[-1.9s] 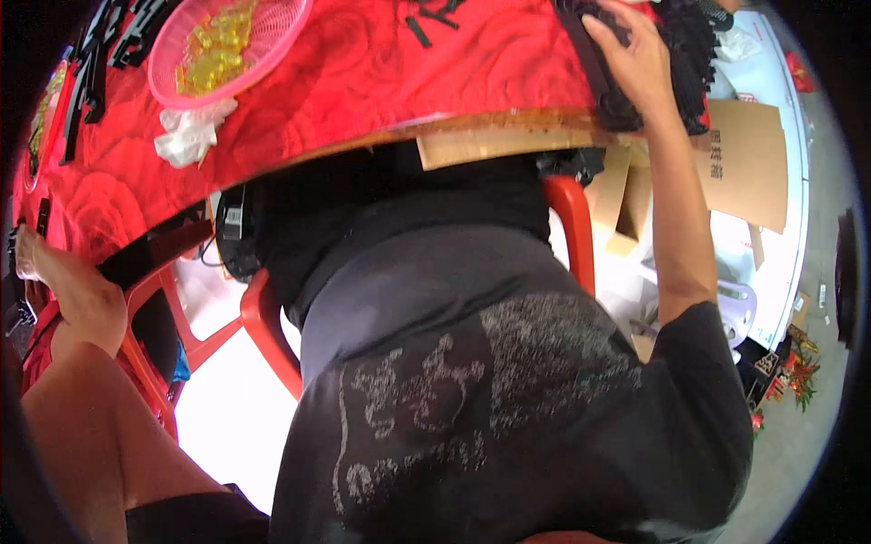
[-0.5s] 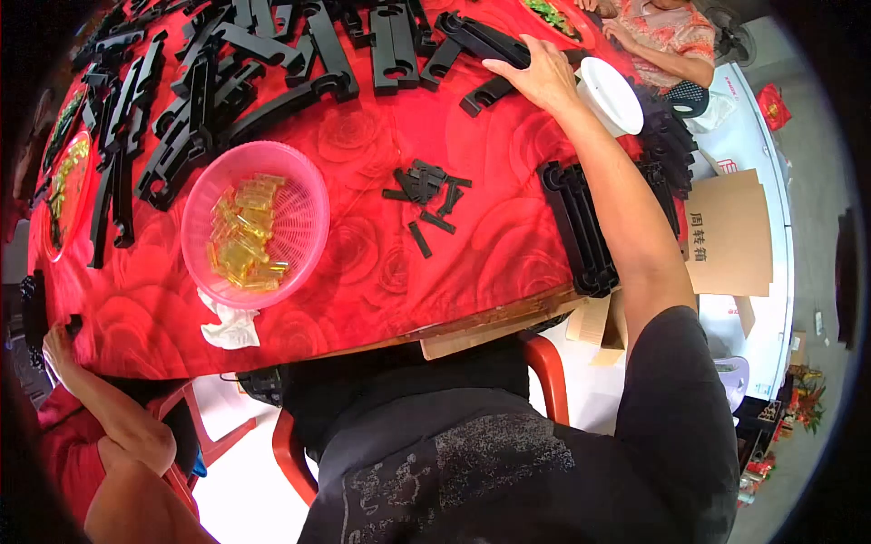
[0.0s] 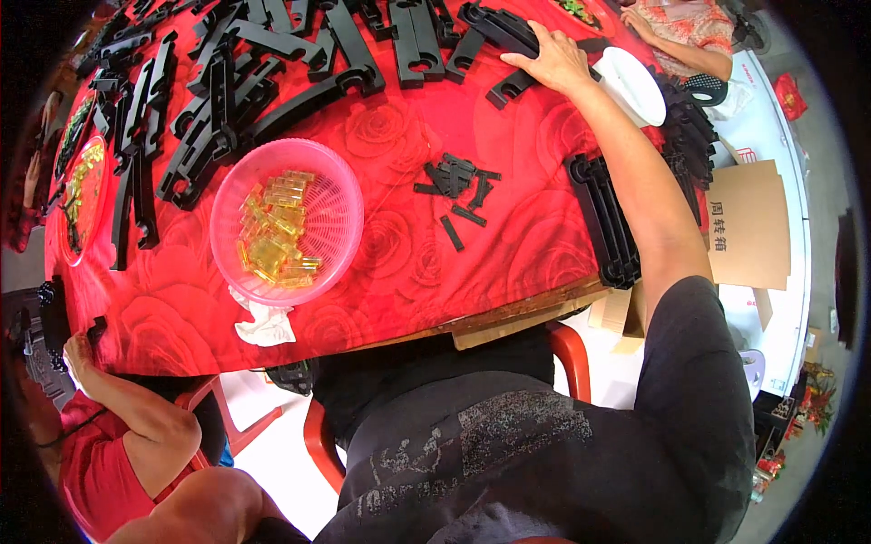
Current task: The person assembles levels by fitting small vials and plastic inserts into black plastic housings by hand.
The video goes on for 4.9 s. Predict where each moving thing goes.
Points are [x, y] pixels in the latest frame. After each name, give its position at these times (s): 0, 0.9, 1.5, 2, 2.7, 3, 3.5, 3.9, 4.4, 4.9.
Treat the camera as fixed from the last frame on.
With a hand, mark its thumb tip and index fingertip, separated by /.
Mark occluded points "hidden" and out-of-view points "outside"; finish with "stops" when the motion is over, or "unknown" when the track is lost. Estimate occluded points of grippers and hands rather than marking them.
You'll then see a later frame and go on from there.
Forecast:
black plastic level housing: [506, 30] [542, 107] [611, 169] [601, 377] [575, 477] [583, 479] [583, 497] [592, 477] [592, 464] [588, 444]
bunch of black plastic housings: [493, 30] [503, 81] [552, 110] [582, 167] stops
left hand: outside/[234, 510] [519, 530]/[485, 475] [533, 526]/[535, 508] [518, 530]/[518, 518] [545, 506]/[531, 488] [551, 511]/[552, 491] [548, 531]/[549, 513] outside/[540, 525] [363, 466]/[329, 456] [359, 460]/[322, 450]
right hand: [495, 58]/[522, 18] [527, 148]/[569, 90] [581, 190]/[621, 173] [595, 396]/[589, 369] [598, 484]/[563, 477] [603, 485]/[577, 475] [592, 491]/[577, 479] [599, 478]/[581, 476] [606, 458]/[583, 453] [624, 434]/[586, 430]

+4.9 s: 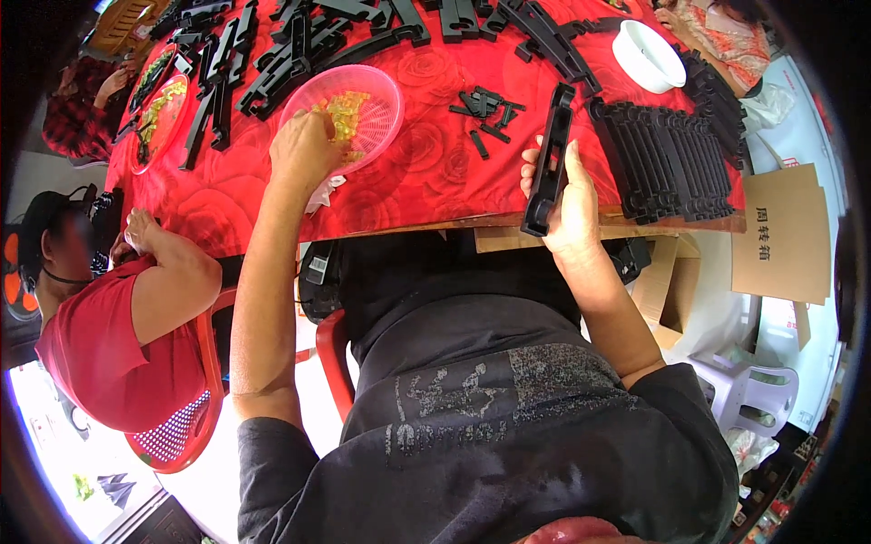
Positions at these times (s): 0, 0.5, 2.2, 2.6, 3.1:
black plastic level housing: [548, 160] [542, 155] [515, 144] [507, 158] [503, 162]
left hand: [345, 147]/[323, 133] [355, 129]/[344, 128] [503, 173]/[502, 162] [487, 193]/[494, 164] [491, 210]/[495, 175]
right hand: [579, 142]/[541, 140] [565, 138]/[534, 137] [528, 155]/[502, 154] [522, 155]/[487, 146] [518, 165]/[485, 156]

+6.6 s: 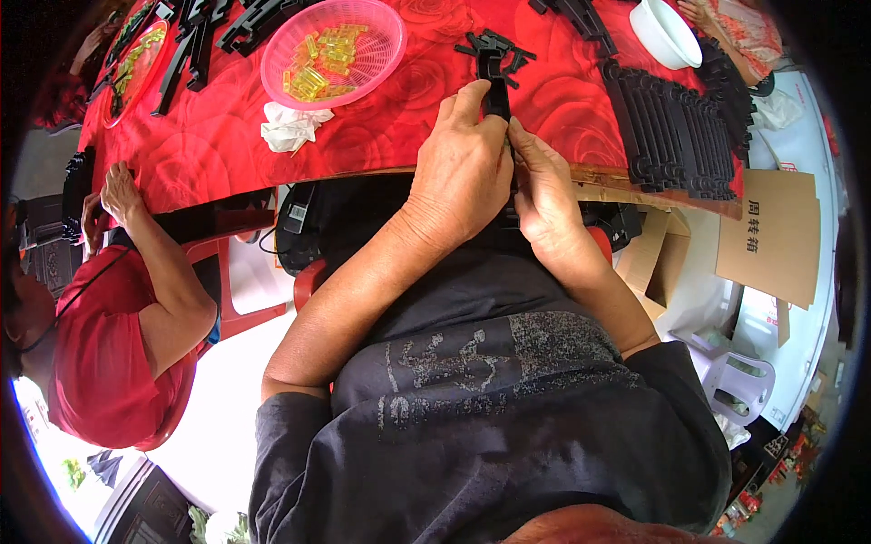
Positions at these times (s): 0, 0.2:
left hand: [501, 156]/[512, 115] [504, 154]/[505, 132]

